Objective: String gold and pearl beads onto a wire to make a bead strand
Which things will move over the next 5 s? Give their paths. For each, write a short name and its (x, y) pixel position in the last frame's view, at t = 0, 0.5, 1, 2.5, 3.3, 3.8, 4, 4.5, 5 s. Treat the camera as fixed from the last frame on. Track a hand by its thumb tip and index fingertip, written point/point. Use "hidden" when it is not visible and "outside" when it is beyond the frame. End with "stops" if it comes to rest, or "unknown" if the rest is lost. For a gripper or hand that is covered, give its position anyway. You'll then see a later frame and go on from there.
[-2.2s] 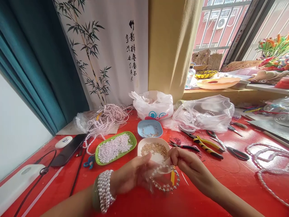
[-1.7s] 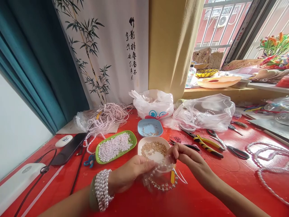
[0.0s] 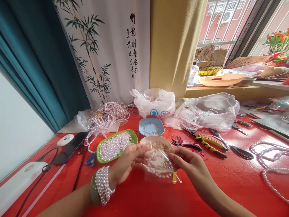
clear pouch with pearl bracelet: (158, 165) (156, 163) (157, 164) (159, 169) (161, 158) (191, 122) (200, 118) hidden hidden
left hand: (148, 146)/(152, 149) (147, 150)/(149, 151) (145, 151)/(148, 149) (146, 153)/(150, 152) (150, 151)/(152, 151) (148, 150)/(151, 152) (144, 144)/(146, 147) (133, 134)/(136, 136) (162, 131)/(162, 121)
right hand: (168, 153)/(170, 159) (167, 155)/(165, 156) (170, 152)/(166, 153) (182, 164)/(183, 179) (174, 150)/(176, 154) (200, 126)/(198, 124) (206, 119)/(207, 121) (175, 127)/(169, 125) (181, 116)/(178, 120)

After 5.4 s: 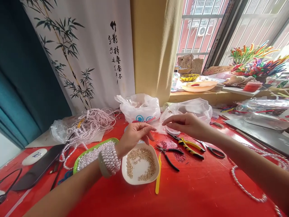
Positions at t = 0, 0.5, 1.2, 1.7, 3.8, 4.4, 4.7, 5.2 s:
thin beading wire: (159, 127) (167, 134) (181, 117) (154, 159) (178, 155) (171, 152) (168, 150) (163, 147)
left hand: (153, 127)/(155, 131) (142, 131)/(145, 134) (135, 127)/(140, 129) (151, 156)/(152, 161) (180, 167)/(176, 162) (166, 160)/(168, 159) (166, 154)/(167, 155) (159, 149)/(160, 149)

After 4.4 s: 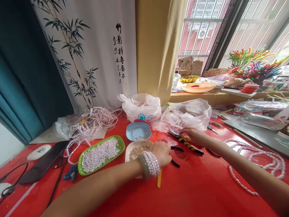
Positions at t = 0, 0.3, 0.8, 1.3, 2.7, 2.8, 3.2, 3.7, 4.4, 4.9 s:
thin beading wire: (172, 148) (169, 147) (164, 145) (158, 141) hidden hidden hidden hidden hidden hidden
left hand: (168, 156)/(169, 156) (167, 151)/(168, 152) (160, 146)/(161, 146) (156, 141)/(155, 141) (130, 134)/(130, 132) (129, 133)/(130, 132) (125, 132)/(125, 131) (134, 132)/(134, 132) (137, 142)/(137, 142) (137, 138)/(136, 140)

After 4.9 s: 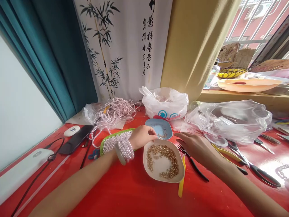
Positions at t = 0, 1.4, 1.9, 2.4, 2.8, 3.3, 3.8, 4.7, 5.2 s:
left hand: (158, 137)/(157, 138) (160, 155)/(162, 157) (166, 145)/(165, 147) (168, 144)/(166, 147) (168, 145)/(166, 147) (168, 147)/(166, 147) (168, 146)/(166, 147) (134, 135)/(136, 136) (146, 142)/(148, 144)

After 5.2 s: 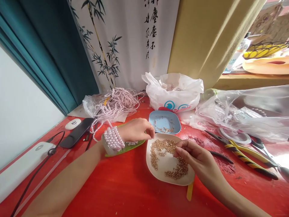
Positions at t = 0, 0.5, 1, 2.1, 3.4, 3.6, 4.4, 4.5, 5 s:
thin beading wire: (175, 146) (176, 147) (182, 142) (185, 136) (181, 141) (180, 143) stops
left hand: (151, 138)/(153, 140) (158, 154)/(158, 152) (157, 133)/(159, 134) (165, 120)/(167, 122) (178, 135)/(176, 133) (178, 139)/(176, 136) (177, 139)/(176, 138) (178, 140)/(177, 139) (177, 138)/(178, 137)
right hand: (177, 147)/(177, 154) (177, 146)/(179, 154) (184, 142)/(184, 148) (186, 137)/(185, 143) (185, 143)/(185, 150) (182, 146)/(182, 154) (180, 147)/(181, 155) (180, 148)/(182, 155) (179, 146)/(179, 152)

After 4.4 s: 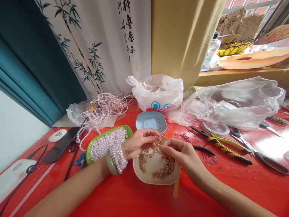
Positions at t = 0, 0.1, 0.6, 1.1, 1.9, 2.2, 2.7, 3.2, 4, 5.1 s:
thin beading wire: (161, 143) (161, 144) (161, 142) (159, 146) (159, 146) (159, 149) (159, 147) (159, 148) (160, 139) (162, 140)
left hand: (159, 138)/(159, 137) (160, 138)/(160, 138) (159, 137)/(161, 136) (125, 132)/(128, 132) (132, 129)/(132, 131) (148, 127)/(146, 128) (153, 126)/(150, 128) (153, 126)/(149, 128) (155, 135)/(150, 130) (161, 146)/(161, 145)
right hand: (161, 146)/(164, 153) (162, 146)/(164, 153) (160, 145)/(162, 151) (159, 146)/(161, 151) (160, 147)/(161, 152) (159, 149)/(161, 156) (159, 148)/(161, 157) (159, 149)/(161, 159) (164, 142)/(165, 147) (167, 141)/(162, 139)

